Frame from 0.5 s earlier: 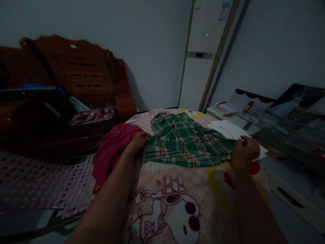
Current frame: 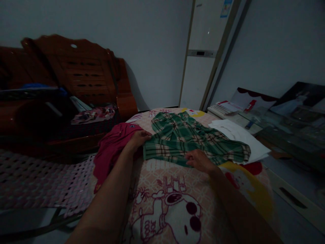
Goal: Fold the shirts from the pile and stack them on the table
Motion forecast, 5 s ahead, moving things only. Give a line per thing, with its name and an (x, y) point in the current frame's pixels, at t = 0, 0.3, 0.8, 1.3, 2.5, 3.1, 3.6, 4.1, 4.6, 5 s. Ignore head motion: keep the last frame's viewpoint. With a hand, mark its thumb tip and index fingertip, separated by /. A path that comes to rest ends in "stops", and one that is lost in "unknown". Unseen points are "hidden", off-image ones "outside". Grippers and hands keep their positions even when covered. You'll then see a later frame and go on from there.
green plaid shirt: (188, 142) (187, 143) (186, 145) (187, 145) (184, 145) stops
left hand: (153, 138)/(151, 136) (152, 141)/(151, 139) (147, 147)/(148, 146) (147, 147)/(148, 145) (157, 148)/(155, 149) (161, 128)/(160, 127) (150, 110)/(149, 105) unknown
right hand: (187, 164)/(186, 162) (189, 175)/(185, 172) (184, 171)/(182, 171) (184, 158)/(182, 157) (184, 154)/(184, 158) (184, 154)/(183, 157) (183, 153)/(183, 156) (183, 155)/(182, 157) (186, 162)/(183, 161) (188, 181)/(187, 180)

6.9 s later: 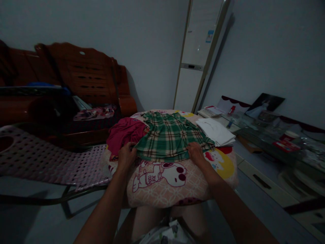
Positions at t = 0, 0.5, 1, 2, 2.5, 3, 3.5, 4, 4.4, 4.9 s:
right hand: (189, 150)/(186, 151) (195, 149)/(192, 149) (194, 157)/(191, 159) (195, 158)/(190, 157) (200, 159)/(197, 160) (200, 151)/(198, 151) (204, 156)/(199, 156) (199, 156)/(196, 156) (197, 154)/(196, 155) (198, 151)/(197, 153)

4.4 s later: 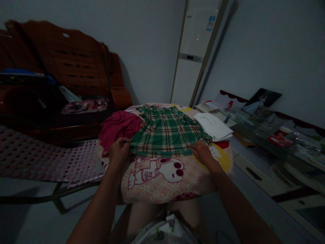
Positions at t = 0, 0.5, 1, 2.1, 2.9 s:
right hand: (194, 149)/(193, 150) (195, 147)/(195, 149) (183, 153)/(183, 155) (166, 157)/(166, 159) (154, 157)/(155, 157)

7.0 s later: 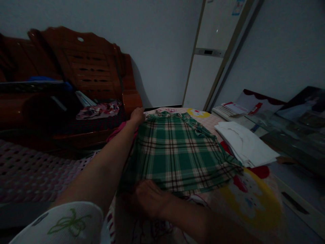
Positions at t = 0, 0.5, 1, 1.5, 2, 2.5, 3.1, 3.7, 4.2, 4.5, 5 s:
left hand: (145, 117)/(146, 113) (150, 129)/(149, 125) (208, 162)/(213, 161) (213, 184)/(214, 183) (213, 181)/(214, 184) (213, 177)/(214, 179) (214, 178)/(213, 180) (218, 189)/(224, 184) (198, 164)/(198, 167) (183, 189)/(187, 187) (183, 188)/(185, 192)
right hand: (135, 204)/(133, 202) (179, 182)/(176, 183) (247, 165)/(242, 161) (244, 164)/(245, 167) (250, 161)/(249, 160) (242, 179)/(239, 164) (246, 168)/(242, 164) (254, 172)/(252, 170) (226, 177)/(222, 176) (211, 183)/(211, 185) (214, 184)/(213, 187)

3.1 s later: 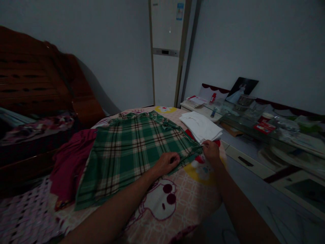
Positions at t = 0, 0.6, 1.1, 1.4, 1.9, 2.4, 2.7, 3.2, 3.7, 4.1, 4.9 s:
green plaid shirt: (136, 148) (136, 149) (140, 147) (142, 147) (143, 147) (143, 147) (143, 147) (141, 148) stops
left hand: (178, 161)/(178, 164) (183, 169)/(188, 164) (162, 154)/(162, 156) (151, 180)/(155, 177) (152, 179)/(153, 182) (134, 188)/(139, 184) (131, 190)/(136, 191) (167, 148)/(169, 143) (170, 151)/(173, 145) stops
right hand: (204, 146)/(202, 144) (210, 148)/(209, 146) (188, 158)/(186, 158) (178, 166)/(179, 168) (180, 167)/(180, 169) (171, 171)/(170, 174) (165, 177)/(168, 179) (164, 177)/(167, 179) (166, 145)/(164, 146) (167, 128)/(166, 129) (178, 116)/(177, 116)

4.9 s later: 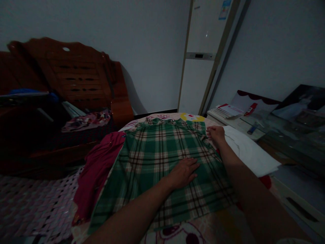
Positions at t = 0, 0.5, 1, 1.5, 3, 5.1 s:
green plaid shirt: (164, 165) (164, 164) (165, 164) (169, 167) (169, 167) (185, 166)
left hand: (197, 177)/(200, 166) (196, 177)/(200, 166) (196, 177)/(200, 166) (196, 176)/(200, 166) (147, 157)/(151, 149) (150, 140)/(147, 134)
right hand: (209, 130)/(207, 129) (202, 136)/(204, 134) (207, 128)/(206, 129) (203, 140)/(202, 137) (189, 180)/(186, 168) (157, 212)/(154, 212)

